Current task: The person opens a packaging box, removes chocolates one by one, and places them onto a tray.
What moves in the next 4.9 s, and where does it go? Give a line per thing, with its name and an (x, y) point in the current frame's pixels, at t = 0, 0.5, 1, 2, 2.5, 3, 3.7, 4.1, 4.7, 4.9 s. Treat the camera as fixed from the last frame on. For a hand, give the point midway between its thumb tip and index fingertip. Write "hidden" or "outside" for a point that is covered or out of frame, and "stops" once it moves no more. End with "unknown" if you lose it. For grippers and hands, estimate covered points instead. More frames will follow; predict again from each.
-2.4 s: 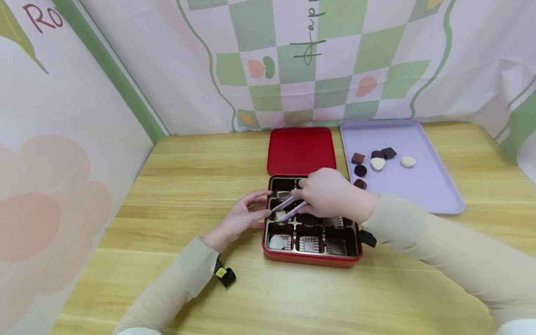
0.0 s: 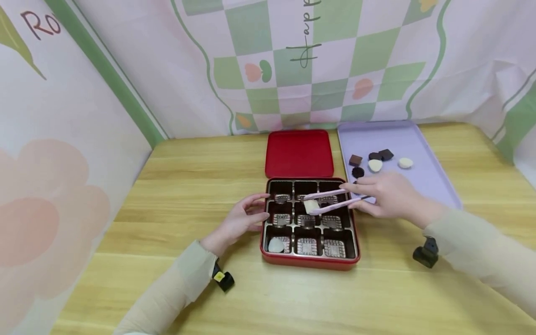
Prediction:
pink tongs: (335, 200) (370, 190) (400, 180) (407, 183) (397, 179) (357, 183) (303, 221) (294, 229) (286, 232) (285, 235)
square white chocolate: (311, 206) (341, 192) (370, 178) (378, 184) stops
right hand: (357, 197) (391, 189) (419, 180) (426, 183) (414, 179) (373, 184) (321, 215) (314, 221) (304, 226) (302, 230)

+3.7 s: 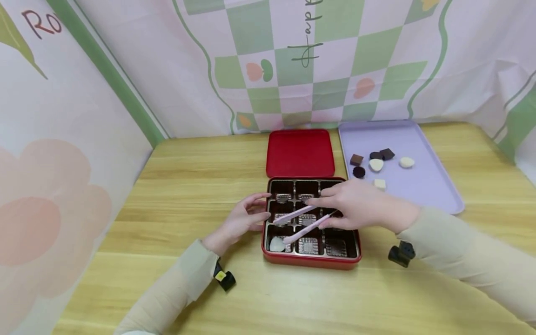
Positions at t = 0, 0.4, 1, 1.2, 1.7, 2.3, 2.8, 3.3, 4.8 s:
pink tongs: (305, 221) (295, 228) (287, 232) (286, 235) (287, 232) (296, 222) (322, 201) (349, 195) (430, 187)
round white chocolate: (277, 244) (277, 244) (277, 244) (277, 244) (275, 246) (279, 233) (299, 207) (322, 198) (401, 183)
right hand: (323, 214) (315, 220) (306, 226) (303, 229) (302, 226) (314, 216) (341, 197) (368, 193) (451, 188)

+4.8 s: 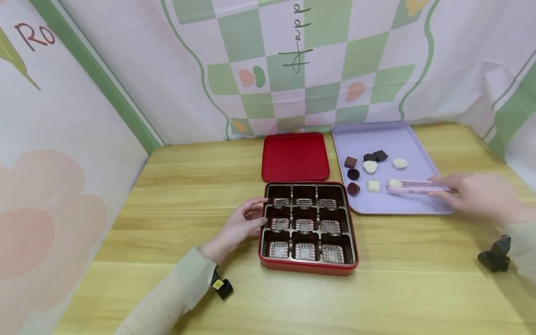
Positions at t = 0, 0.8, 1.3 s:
pink tongs: (422, 187) (421, 188) (402, 224)
right hand: (443, 188) (442, 192) (418, 225)

